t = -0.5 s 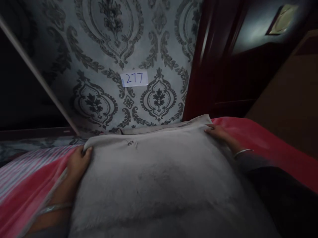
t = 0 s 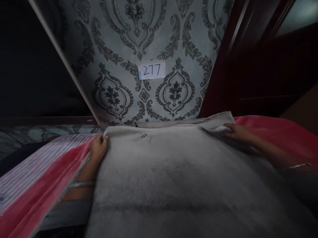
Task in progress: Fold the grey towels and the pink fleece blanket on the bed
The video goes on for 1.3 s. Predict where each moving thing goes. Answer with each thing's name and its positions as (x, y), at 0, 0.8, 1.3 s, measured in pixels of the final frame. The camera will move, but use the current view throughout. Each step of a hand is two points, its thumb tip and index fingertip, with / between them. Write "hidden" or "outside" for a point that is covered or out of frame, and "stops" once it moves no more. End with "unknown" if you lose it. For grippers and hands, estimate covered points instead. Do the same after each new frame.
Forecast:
grey towel with a dark stripe and small emblem: (171, 198) (173, 198) (175, 207)
left hand: (107, 137)/(108, 137) (136, 145)/(137, 137) (125, 164)/(126, 153)
right hand: (224, 131)/(223, 130) (191, 144)/(188, 135) (250, 165)/(245, 153)

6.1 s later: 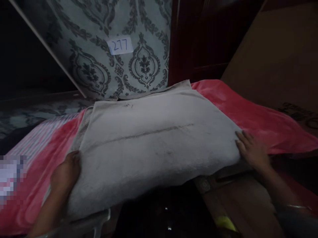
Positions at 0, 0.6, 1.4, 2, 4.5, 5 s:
left hand: (77, 157)/(75, 154) (68, 172)/(66, 166) (107, 129)/(105, 122) (101, 120)/(100, 116) unknown
right hand: (235, 142)/(234, 134) (217, 148)/(214, 136) (180, 151)/(176, 139) (181, 151)/(177, 138) unknown

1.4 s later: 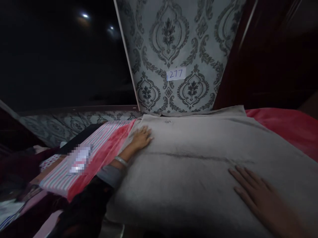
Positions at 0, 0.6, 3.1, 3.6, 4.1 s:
grey towel with a dark stripe and small emblem: (191, 162) (194, 163) hidden (201, 163) (197, 163)
left hand: (151, 138)/(150, 131) (146, 128)/(145, 125) unknown

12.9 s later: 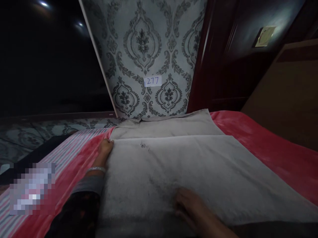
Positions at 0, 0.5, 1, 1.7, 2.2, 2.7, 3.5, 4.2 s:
grey towel with a dark stripe and small emblem: (176, 173) (180, 176) (179, 177) (179, 177) (179, 177) (174, 174) (170, 170) (170, 168)
right hand: (179, 211)/(178, 214) (181, 221)/(170, 211) (173, 210)/(169, 215) (175, 221)/(169, 222) (195, 190)/(190, 193) (201, 168)/(196, 169) (241, 148)/(241, 145) (249, 152)/(250, 152)

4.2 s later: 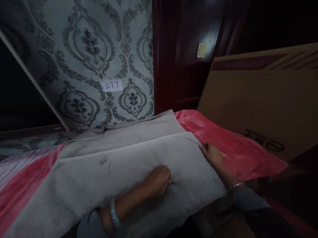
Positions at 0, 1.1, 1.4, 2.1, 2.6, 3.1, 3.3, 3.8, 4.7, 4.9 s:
grey towel with a dark stripe and small emblem: (137, 180) (134, 180) (135, 179) (137, 185) (137, 183) (133, 182) (133, 181) (134, 179) (146, 182) (144, 185)
left hand: (168, 182)/(168, 184) (173, 186)/(173, 187) (170, 179)/(172, 177) (145, 145)/(145, 145) (148, 143)/(145, 144) (153, 150)/(154, 142) (155, 152)/(155, 142) (155, 152)/(154, 142) (143, 157)/(142, 148) (115, 154)/(117, 154)
right hand: (202, 146)/(203, 146) (207, 148)/(205, 146) (206, 147)/(204, 145) (206, 148)/(205, 146) (206, 147)/(204, 145) (215, 150)/(212, 150) (224, 162)/(222, 158) (183, 161)/(179, 150) (174, 149)/(173, 142) (174, 149)/(173, 142)

